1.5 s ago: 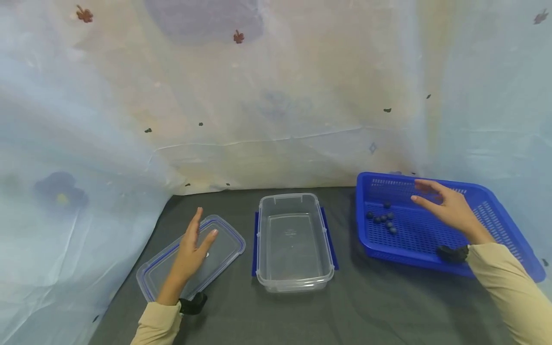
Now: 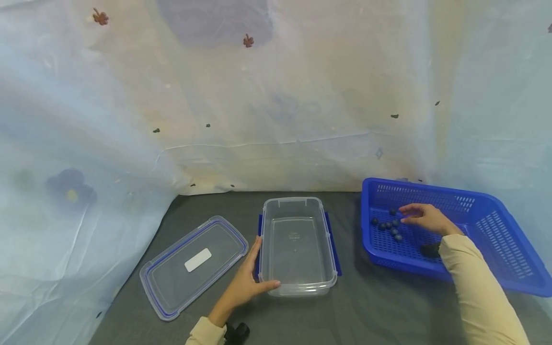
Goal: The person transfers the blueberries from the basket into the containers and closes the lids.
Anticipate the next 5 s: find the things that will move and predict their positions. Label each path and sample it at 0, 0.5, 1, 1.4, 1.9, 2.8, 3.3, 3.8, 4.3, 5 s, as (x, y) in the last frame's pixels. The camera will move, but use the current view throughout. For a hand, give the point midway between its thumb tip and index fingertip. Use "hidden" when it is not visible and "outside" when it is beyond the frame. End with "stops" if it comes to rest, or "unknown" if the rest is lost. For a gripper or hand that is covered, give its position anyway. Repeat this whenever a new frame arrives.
clear plastic container with blue latches: (297, 246) (299, 244) (301, 241) (302, 239) (305, 238) stops
blueberry: (395, 222) (395, 222) (395, 223) (396, 223) (395, 210) (357, 173) (310, 184) (291, 194) (292, 209) (289, 218)
left hand: (265, 260) (269, 258) (271, 254) (274, 251) (276, 250) (284, 245) (283, 245) unknown
right hand: (398, 217) (393, 221) (394, 225) (395, 227) (392, 212) (356, 174) (308, 185) (289, 195) (288, 210) (289, 218)

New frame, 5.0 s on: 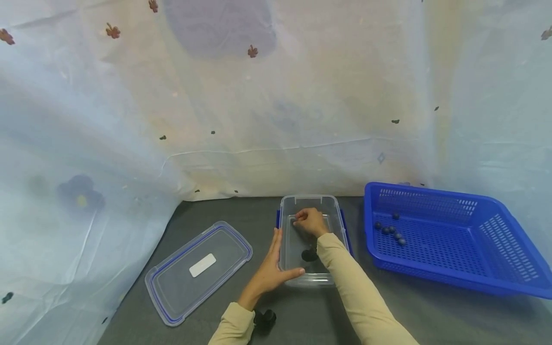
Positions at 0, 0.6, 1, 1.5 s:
right hand: (292, 222) (290, 206) (295, 198) (324, 182)

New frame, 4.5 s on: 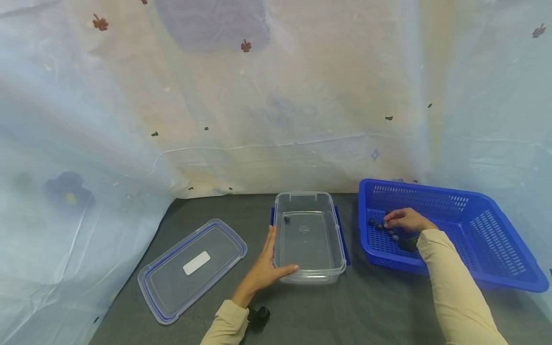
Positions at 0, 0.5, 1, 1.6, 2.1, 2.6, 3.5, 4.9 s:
blueberry: (385, 225) (381, 211) (384, 193) (363, 186) (329, 190) (306, 197) (294, 202) (294, 216)
right hand: (383, 226) (378, 211) (380, 195) (361, 187) (326, 192) (301, 198) (291, 204) (293, 211)

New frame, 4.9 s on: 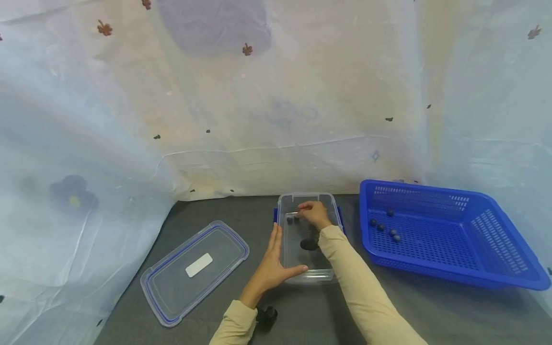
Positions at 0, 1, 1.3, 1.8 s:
right hand: (294, 212) (299, 190) (309, 185) (342, 182)

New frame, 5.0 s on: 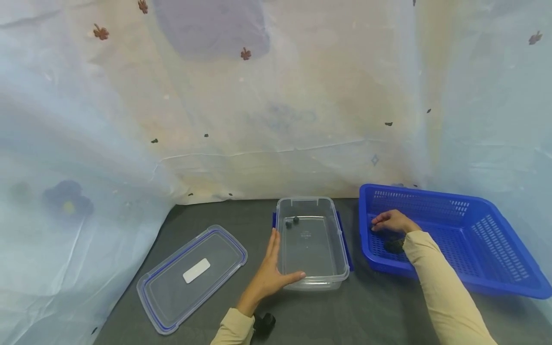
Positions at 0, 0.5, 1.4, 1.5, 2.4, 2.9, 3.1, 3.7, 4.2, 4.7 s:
blueberry: (373, 226) (373, 220) (380, 201) (380, 200) (361, 187) (340, 193) (332, 194) (305, 206) (293, 212) (293, 220)
right hand: (371, 228) (371, 222) (376, 203) (376, 201) (359, 188) (337, 194) (328, 196) (300, 207) (288, 214) (290, 222)

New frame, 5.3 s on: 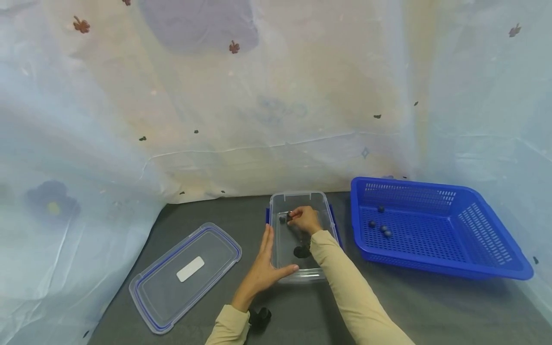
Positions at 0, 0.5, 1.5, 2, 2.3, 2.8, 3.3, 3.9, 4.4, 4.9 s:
blueberry: (381, 209) (381, 209) (381, 209) (381, 209) (381, 209) (381, 209) (381, 209) (381, 209) (380, 211) (379, 197)
right hand: (286, 221) (286, 213) (308, 180) (355, 164) (372, 171) (382, 190) (384, 202) (379, 209) (380, 213) (379, 199)

